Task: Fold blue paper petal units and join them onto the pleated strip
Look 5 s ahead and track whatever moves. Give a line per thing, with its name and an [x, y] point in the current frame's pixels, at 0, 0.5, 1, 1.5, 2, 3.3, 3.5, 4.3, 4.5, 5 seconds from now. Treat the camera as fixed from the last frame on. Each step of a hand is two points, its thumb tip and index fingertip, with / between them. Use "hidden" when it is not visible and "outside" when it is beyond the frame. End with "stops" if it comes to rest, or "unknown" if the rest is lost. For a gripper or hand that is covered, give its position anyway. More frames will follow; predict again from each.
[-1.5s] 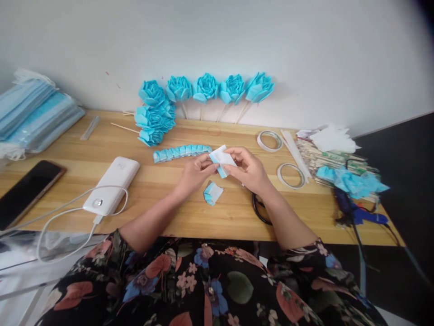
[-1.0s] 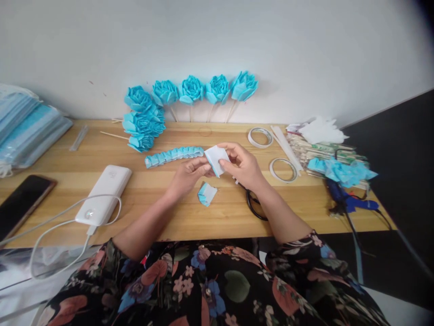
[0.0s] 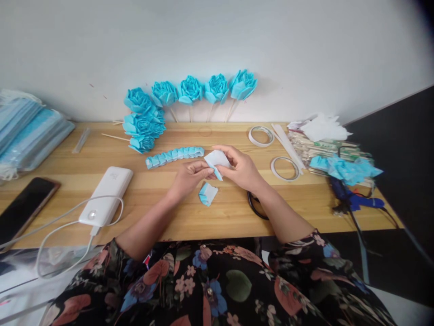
blue and white paper petal piece: [217, 162] [215, 162] [215, 164] [214, 164] [217, 168] [207, 158] [205, 157] stops
left hand: [217, 170]/[214, 174] [214, 166]/[208, 172] [209, 161]/[205, 168] [211, 160]/[206, 171] [214, 167]/[207, 173] [205, 158]/[205, 166] [204, 155]/[205, 160] [207, 158]/[210, 163] stops
right hand: [216, 167]/[211, 148] [217, 162]/[212, 146] [213, 172]/[210, 141] [213, 170]/[210, 140] [215, 164]/[212, 141] [224, 162]/[213, 143] [218, 166]/[204, 160] [215, 162]/[216, 164] [216, 161]/[218, 163] [216, 161]/[219, 162]

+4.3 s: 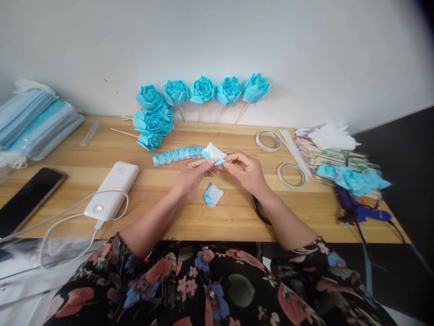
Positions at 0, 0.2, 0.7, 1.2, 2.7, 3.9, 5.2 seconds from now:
blue and white paper petal piece: [214, 155] [214, 155] [214, 155] [213, 156] [223, 170] [217, 171] [224, 165]
left hand: [216, 159]/[219, 164] [217, 160]/[219, 164] [217, 160]/[218, 167] [220, 162]/[217, 169] [221, 170]/[218, 173] [218, 162]/[216, 170] [222, 168]/[218, 172]

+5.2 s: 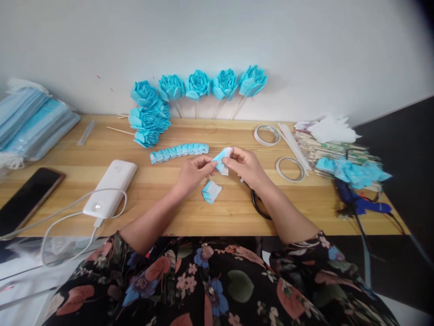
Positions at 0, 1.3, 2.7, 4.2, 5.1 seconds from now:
blue and white paper petal piece: [222, 160] [214, 154] [218, 158] stops
right hand: [222, 159]/[226, 162] [219, 163]/[220, 160] [220, 159]/[216, 152] [217, 163]/[221, 167] [217, 164]/[219, 167]

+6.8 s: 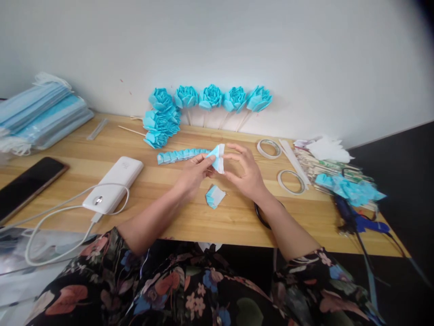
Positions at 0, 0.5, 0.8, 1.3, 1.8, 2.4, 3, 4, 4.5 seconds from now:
blue and white paper petal piece: [217, 158] [219, 159] [219, 158] [220, 159] [224, 159] [221, 161] [221, 161] [222, 170] [220, 168]
left hand: [218, 155]/[214, 163] [221, 159]/[217, 166] [221, 160]/[217, 165] [224, 161]/[218, 166] [224, 165]/[221, 168] [223, 165]/[220, 168] [226, 165]/[221, 170] [225, 171]/[223, 175] [226, 168]/[222, 174]
right hand: [224, 170]/[221, 159] [222, 170]/[218, 171] [222, 167]/[221, 169] [222, 166]/[225, 156] [223, 167]/[224, 166] [226, 164]/[225, 169] [223, 166]/[227, 171] [226, 166]/[223, 168] [229, 167]/[218, 165]

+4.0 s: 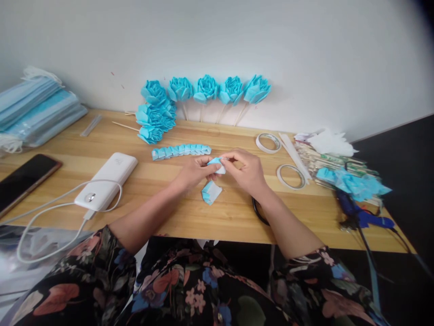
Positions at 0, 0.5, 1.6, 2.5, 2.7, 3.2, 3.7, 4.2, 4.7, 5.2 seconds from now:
left hand: [221, 166]/[219, 170] [221, 163]/[218, 168] [221, 162]/[217, 166] [217, 157]/[215, 162] [218, 158]/[215, 164] [218, 158]/[215, 164] [217, 158]/[215, 164] [219, 160]/[215, 163] [221, 161]/[216, 165] [220, 154]/[214, 165]
right hand: [222, 160]/[218, 162] [225, 161]/[213, 159] [222, 158]/[224, 165] [219, 162]/[223, 165] [219, 162]/[223, 163] [220, 162]/[223, 152] [220, 163]/[218, 161] [220, 162]/[218, 160] [220, 159]/[222, 165] [219, 161]/[223, 166]

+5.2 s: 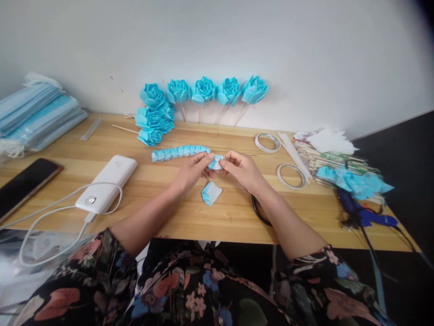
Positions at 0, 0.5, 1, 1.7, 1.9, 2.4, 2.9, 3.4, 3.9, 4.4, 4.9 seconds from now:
small piece of white tape: hidden hidden hidden [243, 183] [243, 183] [243, 182] [254, 161] [219, 157] [214, 162] hidden hidden
left hand: [219, 155]/[213, 166] [218, 157]/[213, 166] [220, 160]/[215, 165] [215, 160]/[213, 166] [215, 162]/[214, 166] [217, 162]/[214, 168] [219, 162]/[214, 167] [212, 163]/[209, 167] [212, 163]/[209, 167] [211, 162]/[210, 166] [209, 160]/[208, 164]
right hand: [218, 161]/[222, 166] [216, 163]/[219, 166] [218, 162]/[221, 167] [248, 185]/[246, 185] [246, 188]/[245, 186] [246, 183]/[245, 187] [259, 162]/[254, 163] [225, 159]/[217, 158] [221, 163]/[213, 164] [218, 166]/[212, 166] [218, 165]/[212, 165]

